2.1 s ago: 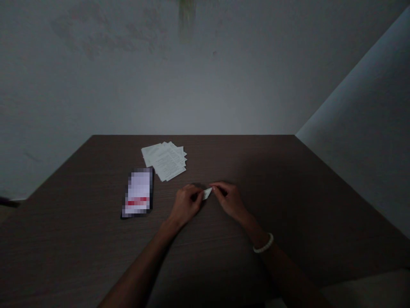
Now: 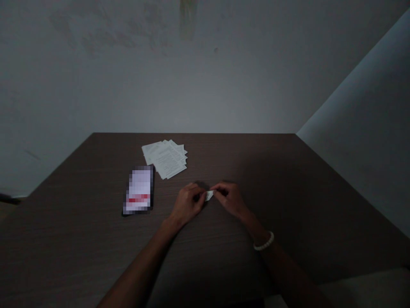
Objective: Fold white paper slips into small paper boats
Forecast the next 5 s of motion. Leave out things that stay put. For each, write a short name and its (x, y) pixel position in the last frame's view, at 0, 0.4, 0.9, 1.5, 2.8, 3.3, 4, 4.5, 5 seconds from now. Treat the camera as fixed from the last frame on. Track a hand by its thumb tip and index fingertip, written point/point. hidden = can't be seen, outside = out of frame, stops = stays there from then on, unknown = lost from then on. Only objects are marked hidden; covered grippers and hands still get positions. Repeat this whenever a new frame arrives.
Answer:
left hand: (206, 193)/(207, 198) (207, 193)/(207, 198) (206, 194)/(208, 190) (202, 190)/(205, 190) (204, 192)/(207, 192) (204, 190)/(202, 199) (204, 194)/(207, 195) (205, 191)/(205, 199) (199, 189)/(198, 196)
right hand: (214, 192)/(210, 192) (212, 191)/(212, 194) (219, 185)/(217, 186) (217, 186)/(216, 187) (217, 188)/(216, 194) (214, 189)/(213, 193) (218, 188)/(216, 193) (217, 187)/(215, 193) (212, 187)/(210, 189)

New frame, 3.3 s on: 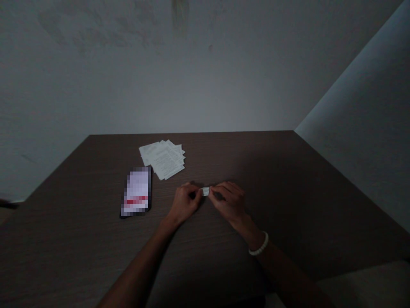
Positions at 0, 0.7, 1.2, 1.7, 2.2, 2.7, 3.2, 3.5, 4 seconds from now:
left hand: (202, 190)/(201, 199) (202, 194)/(206, 195) (203, 191)/(204, 199) (198, 189)/(197, 196) (198, 189)/(195, 198) (200, 190)/(197, 195) (202, 194)/(205, 192) stops

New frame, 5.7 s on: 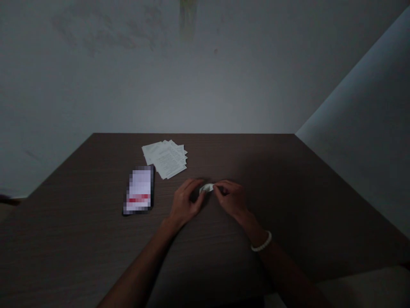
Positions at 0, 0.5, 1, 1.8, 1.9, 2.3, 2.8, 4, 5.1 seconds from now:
small white paper boat: (208, 187) (210, 186) (208, 191) (226, 159) stops
left hand: (204, 192)/(205, 184) (203, 192)/(206, 190) (201, 189)/(205, 190) (199, 187)/(202, 187) (199, 188)/(202, 188) (199, 188)/(202, 189) (197, 187)/(201, 187) (177, 168)/(172, 163) (182, 171)/(184, 172)
right hand: (216, 186)/(212, 187) (217, 187)/(215, 183) (217, 191)/(213, 189) (235, 159)/(231, 159) (236, 158)/(232, 158) (236, 158)/(232, 158) (242, 157)/(236, 154) (217, 188)/(212, 182) (218, 188)/(213, 183)

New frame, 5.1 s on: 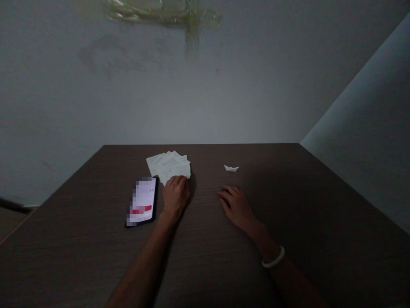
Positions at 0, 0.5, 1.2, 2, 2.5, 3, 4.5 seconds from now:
white paper slip: (180, 173) (200, 185) (207, 194) (212, 201) (212, 201) (212, 202) (213, 205)
left hand: (186, 182)/(188, 182) (203, 200)/(204, 203) (211, 211)/(213, 213) (206, 202)/(210, 199) (204, 198)/(205, 187) (205, 200)/(206, 189) (206, 202)/(208, 190)
right hand: (222, 199)/(217, 194) (221, 198)/(217, 194) (225, 195)/(221, 193) (223, 198)/(221, 192) (223, 199)/(221, 192) (223, 198)/(223, 186) (223, 198)/(223, 185)

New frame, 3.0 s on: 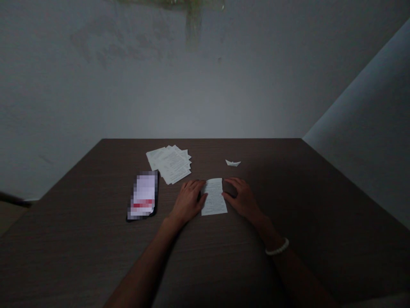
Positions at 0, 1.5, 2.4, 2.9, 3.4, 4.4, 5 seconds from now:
left hand: (206, 195)/(207, 184) (206, 197)/(208, 185) (205, 197)/(203, 177) (202, 189)/(202, 189) (209, 197)/(202, 174) (213, 208)/(213, 185) (212, 207)/(215, 197)
right hand: (224, 193)/(224, 180) (224, 192)/(224, 180) (224, 190)/(223, 191) (223, 191)/(223, 189) (224, 190)/(224, 191) (226, 189)/(226, 188) (230, 186)/(226, 184)

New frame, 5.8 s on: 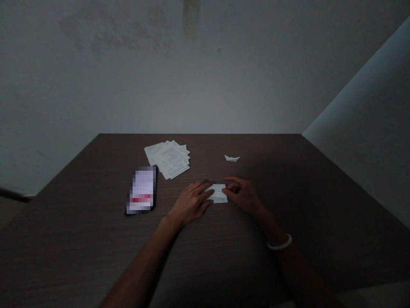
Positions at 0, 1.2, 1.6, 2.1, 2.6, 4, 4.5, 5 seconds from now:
left hand: (211, 202)/(214, 193) (213, 204)/(214, 196) (213, 204)/(213, 197) (213, 203)/(214, 196) (214, 204)/(215, 184) (214, 192)/(214, 187) stops
right hand: (224, 190)/(223, 180) (225, 197)/(224, 186) (225, 198)/(224, 187) (224, 194)/(224, 187) (220, 199)/(218, 189) (220, 188)/(219, 178) stops

